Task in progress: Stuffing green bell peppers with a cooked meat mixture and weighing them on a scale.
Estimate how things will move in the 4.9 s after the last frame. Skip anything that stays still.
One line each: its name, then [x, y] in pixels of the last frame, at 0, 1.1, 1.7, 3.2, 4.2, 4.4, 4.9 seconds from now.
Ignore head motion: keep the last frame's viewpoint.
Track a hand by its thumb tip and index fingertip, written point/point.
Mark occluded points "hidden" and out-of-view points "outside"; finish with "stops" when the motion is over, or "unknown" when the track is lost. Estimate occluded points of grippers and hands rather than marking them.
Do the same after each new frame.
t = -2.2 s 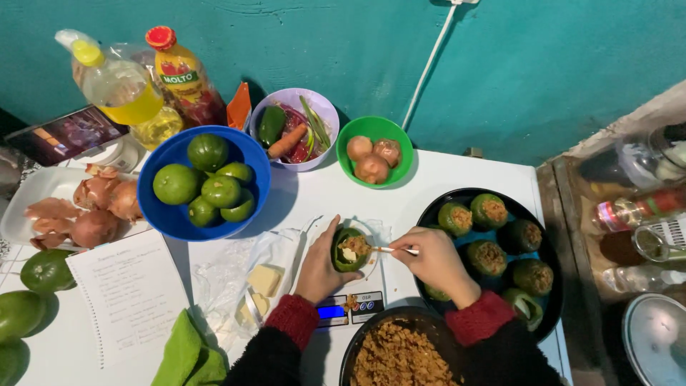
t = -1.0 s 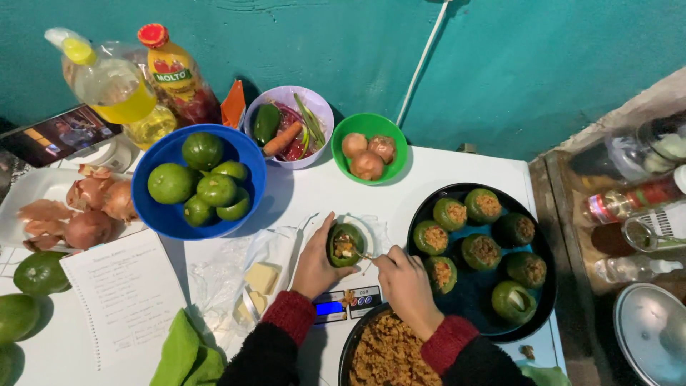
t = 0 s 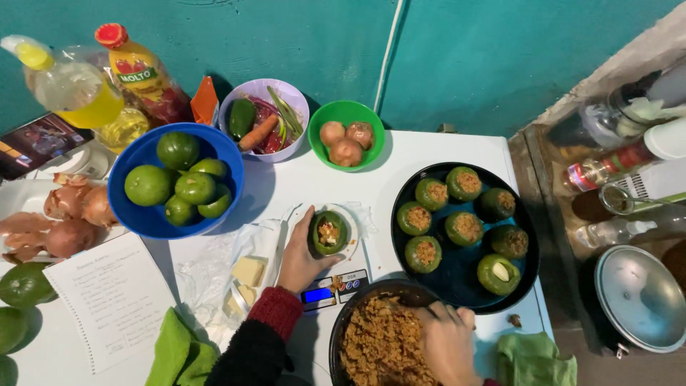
metal spoon: [413, 310] [405, 324] [412, 309] [349, 226] [356, 236] [357, 232] [341, 240]
left hand: [340, 263]/[311, 205] [337, 260]/[307, 207] [337, 259]/[306, 205] [334, 257]/[313, 206] [336, 260]/[315, 209] [333, 256]/[311, 211] [328, 254]/[296, 211]
right hand: [428, 330]/[417, 307] [419, 327]/[414, 324] [423, 309]/[416, 304] [360, 219]/[361, 232] [376, 236]/[378, 245] [370, 243]/[370, 237] [360, 251]/[347, 237]

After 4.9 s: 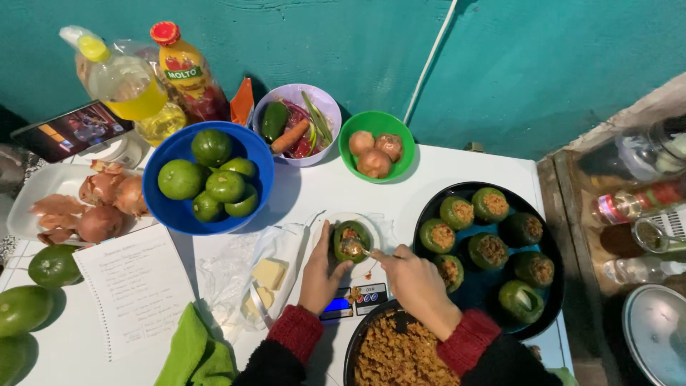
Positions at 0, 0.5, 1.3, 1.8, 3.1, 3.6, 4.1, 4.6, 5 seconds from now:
metal spoon: [368, 252] [365, 253] [367, 249] [382, 250] [373, 254] [373, 254] [378, 246] [401, 266] [403, 283]
black pan of meat mixture: [409, 353] [409, 353] [409, 353] [409, 353] [409, 353] [409, 353] [409, 353] [413, 351] [439, 365]
left hand: [351, 265]/[323, 218] [355, 267]/[325, 219] [357, 269]/[315, 221] [368, 268]/[328, 212] [367, 265]/[325, 212] [364, 266]/[326, 215] [361, 267]/[325, 215] [340, 328]/[331, 302] [360, 366]/[349, 341]
right hand: [386, 265]/[373, 250] [382, 268]/[370, 251] [388, 268]/[375, 244] [397, 272]/[388, 255] [389, 278]/[379, 253] [389, 282]/[376, 257] [398, 260]/[386, 245] [421, 279]/[423, 280] [421, 289]/[417, 282]

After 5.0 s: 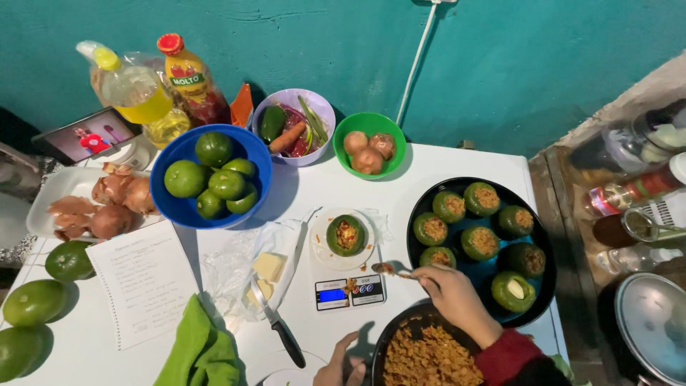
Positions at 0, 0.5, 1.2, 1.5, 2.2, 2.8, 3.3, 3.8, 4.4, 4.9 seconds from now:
metal spoon: [400, 274] [383, 275] [373, 258] [368, 245] [364, 244] [367, 242] [393, 241] [496, 357] [448, 346] [411, 348]
black pan of meat mixture: [437, 355] [436, 353] [436, 353] [436, 353] [436, 353] [436, 353] [436, 353] [440, 363] [414, 359] [413, 358]
left hand: [360, 358]/[350, 333] [351, 300]/[333, 276] [354, 266]/[332, 245] [346, 249]/[331, 230] [344, 262]/[339, 245] [332, 258]/[327, 237] [328, 267]/[322, 243] [377, 352]/[370, 321] [348, 346]/[350, 311] [346, 349]/[343, 303]
right hand: [418, 280]/[414, 273] [404, 276]/[396, 273] [397, 269]/[388, 261] [387, 259]/[377, 247] [381, 266]/[374, 245] [386, 257]/[379, 239] [420, 260]/[416, 250] outside/[507, 372] [457, 368]/[440, 341] [416, 353]/[412, 345]

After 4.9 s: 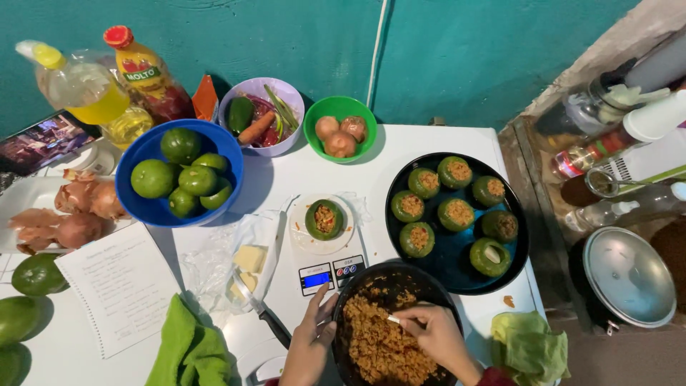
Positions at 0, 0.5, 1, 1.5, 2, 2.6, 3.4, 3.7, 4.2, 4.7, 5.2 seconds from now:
metal spoon: [396, 320] [389, 320] [395, 318] [425, 311] [381, 247] [348, 222] [350, 224] [352, 219] [336, 212] [337, 220] [337, 223]
left hand: [332, 328]/[326, 285] [331, 325]/[330, 287] [330, 324]/[329, 289] [322, 312]/[322, 280] [302, 261]/[297, 236] [336, 240]/[335, 211] [349, 251]/[329, 214] [348, 252]/[327, 217] [343, 256]/[321, 224] stops
right hand: [400, 323]/[396, 316] [400, 330]/[393, 318] [407, 326]/[403, 318] [433, 312]/[427, 307] [403, 252]/[397, 246] [355, 225]/[353, 220] [364, 230]/[363, 226] [367, 227]/[364, 222] [350, 226]/[343, 215] [348, 227]/[344, 219] [353, 235]/[346, 225]

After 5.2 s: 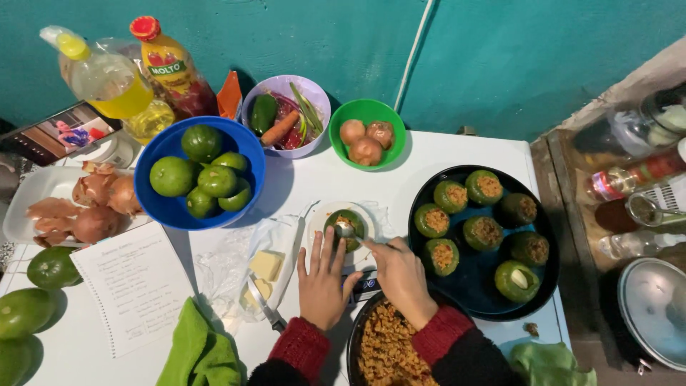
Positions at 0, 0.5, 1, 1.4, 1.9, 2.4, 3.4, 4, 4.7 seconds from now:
metal spoon: [360, 239] [365, 234] [368, 233] [367, 241] [362, 237] [367, 235] [399, 337] [422, 341] [440, 328]
left hand: [362, 272]/[342, 238] [356, 271]/[340, 238] [356, 272]/[339, 240] [356, 272]/[340, 240] [358, 273]/[339, 241] [355, 274]/[338, 243] [346, 326]/[349, 305] [346, 329]/[348, 306] [348, 336]/[351, 312]
right hand: [376, 253]/[369, 241] [377, 245]/[370, 234] [379, 244]/[372, 233] [386, 255]/[370, 244] [377, 249]/[364, 238] [393, 246]/[378, 238] [417, 340]/[406, 330] [441, 346]/[436, 338] [455, 335]/[450, 328]

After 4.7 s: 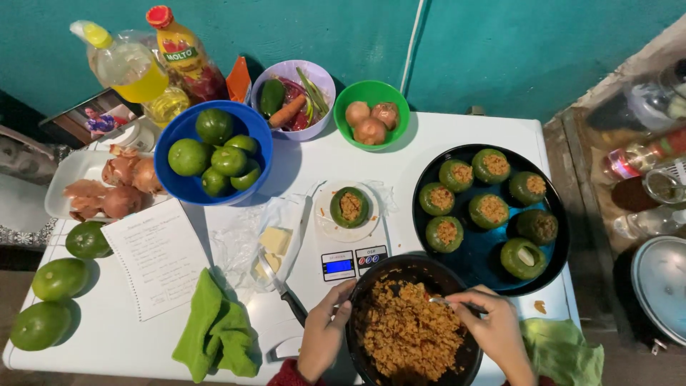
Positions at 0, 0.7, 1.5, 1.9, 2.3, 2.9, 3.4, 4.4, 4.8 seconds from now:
metal spoon: [442, 300] [426, 280] [370, 195] [364, 187] [366, 183] [371, 206] [371, 211] [367, 213] [366, 214]
left hand: [349, 303]/[354, 282] [334, 297]/[339, 283] [341, 237]/[337, 209] [371, 225]/[351, 193] [376, 226]/[345, 193] [370, 225]/[337, 194] [367, 231]/[338, 202] [364, 239]/[339, 212] [364, 239]/[339, 213]
right hand: [456, 307]/[452, 300] [444, 283]/[438, 277] [385, 182]/[379, 184] [368, 173]/[368, 177] [377, 163]/[379, 164] [392, 221]/[378, 207] [389, 221]/[377, 210] [388, 228]/[374, 214] [387, 230]/[374, 215]

